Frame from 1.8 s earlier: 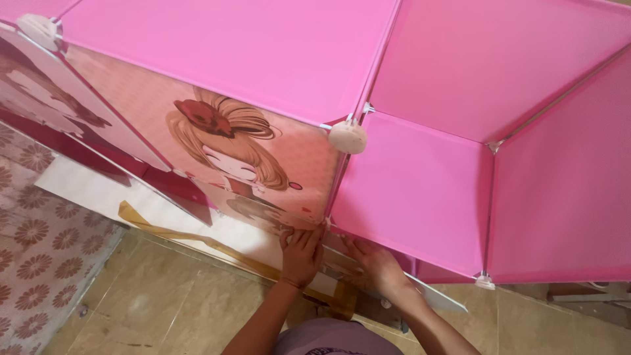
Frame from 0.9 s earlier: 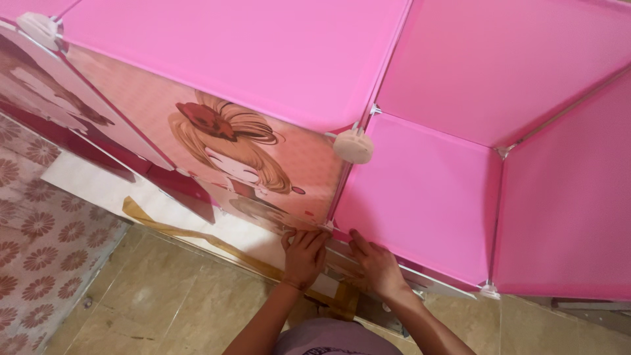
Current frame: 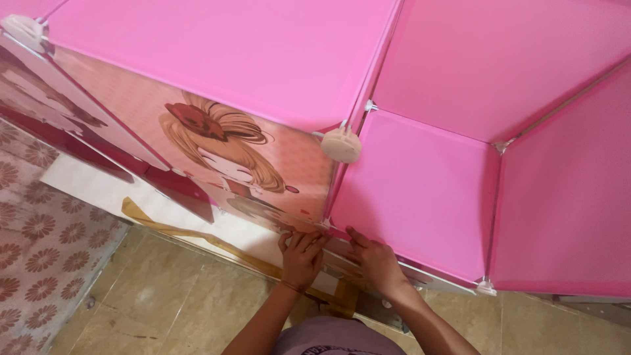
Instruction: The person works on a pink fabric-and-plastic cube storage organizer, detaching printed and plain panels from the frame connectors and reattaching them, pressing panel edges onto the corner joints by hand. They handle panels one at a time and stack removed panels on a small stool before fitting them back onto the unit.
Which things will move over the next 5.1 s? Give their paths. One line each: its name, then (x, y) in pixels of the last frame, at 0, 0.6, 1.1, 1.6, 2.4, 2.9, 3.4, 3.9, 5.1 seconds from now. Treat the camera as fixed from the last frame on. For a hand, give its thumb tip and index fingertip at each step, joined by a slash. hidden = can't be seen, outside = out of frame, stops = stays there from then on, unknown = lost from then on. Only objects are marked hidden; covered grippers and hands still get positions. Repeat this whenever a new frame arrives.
stack of teal printed panels: (349, 268) (348, 266) (351, 268) (358, 270) (356, 267) (358, 268) (356, 276) (355, 275) (287, 252)
left hand: (319, 248)/(327, 234) (333, 242)/(332, 233) (334, 251)/(339, 238) (348, 251)/(350, 243) (348, 250)/(360, 237) (353, 261)/(362, 240) (344, 266)/(353, 259) (341, 265)/(345, 254) (275, 233)/(282, 228)
right hand: (364, 257)/(353, 238) (361, 257)/(353, 239) (361, 257)/(354, 244) (369, 256)/(363, 240) (373, 265)/(366, 251) (367, 270)/(362, 240) (353, 279)/(358, 255) (363, 272)/(363, 255) (339, 259)/(324, 243)

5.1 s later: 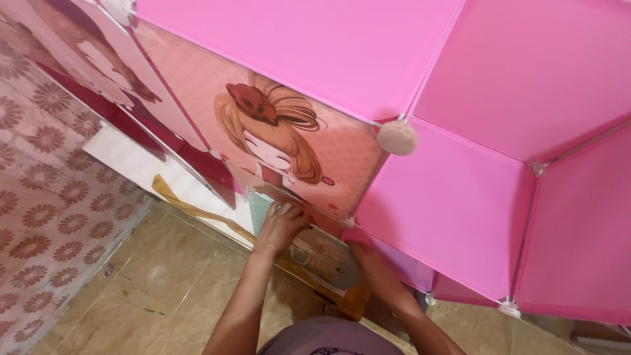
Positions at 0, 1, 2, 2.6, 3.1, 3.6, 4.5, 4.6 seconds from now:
stack of teal printed panels: (311, 247) (298, 227) (295, 226) (290, 227) stops
plain pink panel: (582, 232) (582, 232) (582, 232) (582, 232) (582, 232) outside outside outside
left hand: (301, 226)/(308, 222) (281, 213)/(290, 201) (307, 227)/(314, 215) (387, 261)/(398, 256) (471, 314)/(481, 302) (493, 335)/(500, 322) (487, 332)/(488, 327) (485, 331)/(487, 327)
right hand: (361, 261)/(348, 243) (347, 249)/(352, 246) (348, 250)/(352, 234) (413, 270)/(413, 261) (519, 324)/(530, 328) (509, 313)/(507, 317) (516, 313)/(503, 321) (515, 313)/(503, 322)

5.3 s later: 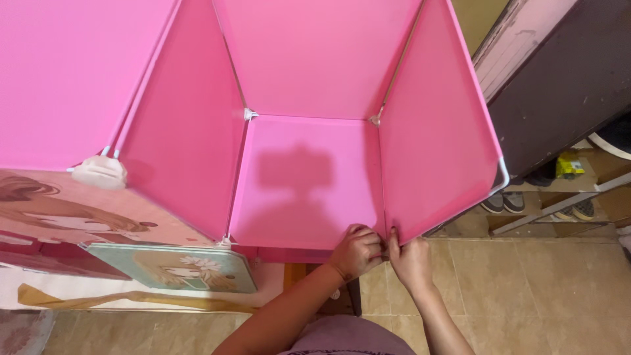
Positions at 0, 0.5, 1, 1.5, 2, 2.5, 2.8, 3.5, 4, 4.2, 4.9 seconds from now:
plain pink panel: (436, 128) (435, 136) (430, 133) (434, 128) (437, 128) (429, 132) (429, 141) (432, 138) (426, 141) (429, 140) (448, 142)
left hand: (382, 261)/(382, 254) (383, 260)/(383, 248) (384, 256)/(382, 242) (386, 259)/(383, 244) (387, 259)/(386, 246) (385, 260)/(388, 238) (385, 261)/(392, 238) (383, 257)/(385, 231) (385, 272)/(387, 232) (413, 245)/(410, 201) (486, 53)/(485, 45)
right hand: (392, 231)/(396, 242) (394, 235)/(393, 239) (384, 249)/(388, 243) (388, 257)/(388, 236) (389, 256)/(390, 236) (386, 257)/(390, 246) (385, 259)/(386, 249) (385, 254)/(387, 245) (389, 250)/(391, 241) (410, 243)/(403, 229) (497, 3)/outside

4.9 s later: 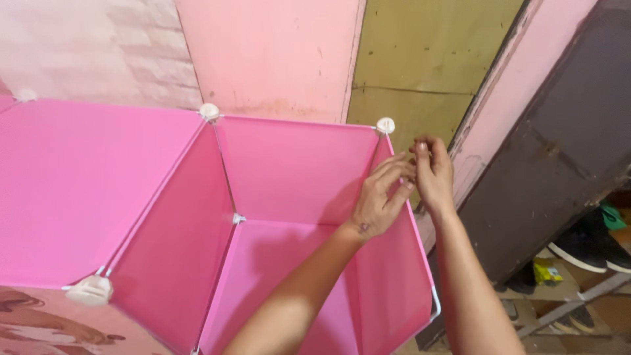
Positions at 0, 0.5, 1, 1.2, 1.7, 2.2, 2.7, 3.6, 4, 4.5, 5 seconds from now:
plain pink panel: (394, 251) (382, 247) (371, 248) (371, 251) (381, 255) (382, 252) (374, 255) (383, 258) (381, 258) (382, 254) (385, 252)
left hand: (411, 182)/(413, 175) (404, 187)/(403, 186) (400, 187)/(400, 187) (400, 187)/(400, 188) (399, 189)/(398, 187) (401, 190)/(400, 188) (398, 189)/(398, 192) (406, 191)/(406, 197) (405, 194)/(406, 197) (407, 198)/(408, 201) (407, 197)/(409, 202)
right hand: (420, 141)/(416, 137) (380, 118)/(376, 131) (385, 116)/(376, 127) (387, 115)/(377, 126) (380, 119)/(376, 129) (370, 119)/(382, 122) (380, 115)/(379, 129) (376, 115)/(380, 132) (377, 118)/(380, 133) (379, 121)/(380, 138) (376, 119)/(375, 128)

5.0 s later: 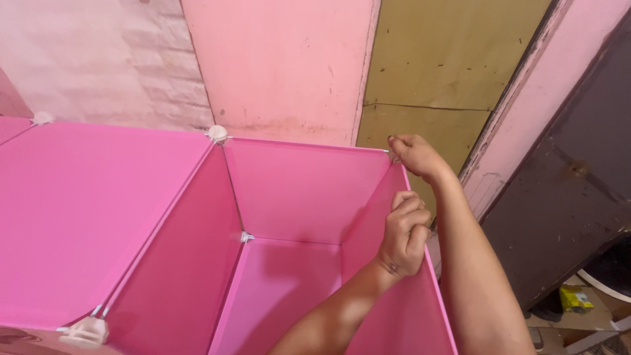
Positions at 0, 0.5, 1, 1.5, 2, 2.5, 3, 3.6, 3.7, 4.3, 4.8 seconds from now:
plain pink panel: (396, 286) (402, 295) (385, 303) (383, 306) (326, 302) (290, 325) outside outside outside outside outside
white round connector: (394, 154) (396, 145) (405, 179) (392, 200) (378, 222) (356, 241) (315, 318) outside outside outside outside
left hand: (421, 228)/(424, 233) (434, 254)/(430, 258) (398, 245)/(396, 249) (402, 255)/(400, 247) (316, 276)/(328, 244) (220, 312)/(230, 298) outside outside outside outside outside
right hand: (390, 138)/(389, 146) (391, 132)/(391, 147) (413, 163)/(405, 174) (373, 215)/(370, 209) (369, 205)/(364, 207) (344, 228)/(341, 226) (307, 323)/(304, 321) outside outside outside outside

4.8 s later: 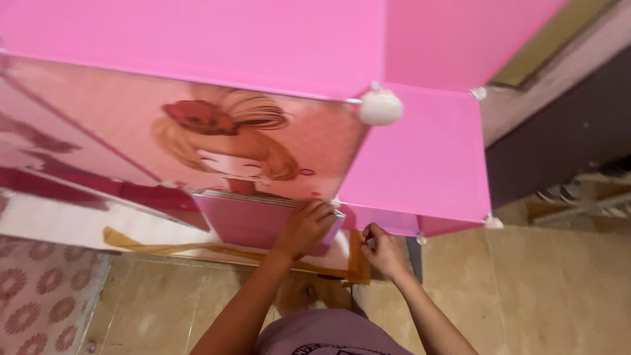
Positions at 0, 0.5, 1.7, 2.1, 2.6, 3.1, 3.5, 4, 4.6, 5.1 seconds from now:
plain pink panel: (261, 224) (249, 230) stops
white round connector: (386, 258) (409, 276) hidden hidden hidden hidden (435, 260) stops
white round connector: (493, 223) (493, 223) (493, 223) (498, 223) (512, 229) (517, 231) (509, 232) (524, 231) (508, 233) (505, 231)
left hand: (329, 226)/(334, 217) (398, 253)/(409, 248) (468, 227)/(490, 207) (465, 234)/(488, 211) (475, 237)/(482, 224) (476, 238)/(483, 220) (457, 231)/(479, 209) (458, 230)/(473, 209) (448, 247)/(468, 212) (482, 239)/(483, 228)
right hand: (363, 245)/(368, 237) (399, 273)/(411, 271) (425, 247)/(426, 247) (487, 229)/(469, 231) (479, 228)/(479, 237) (482, 229)/(481, 233) (475, 228)/(478, 237) (477, 229)/(486, 234) (472, 227)/(478, 235) (484, 227)/(478, 236)

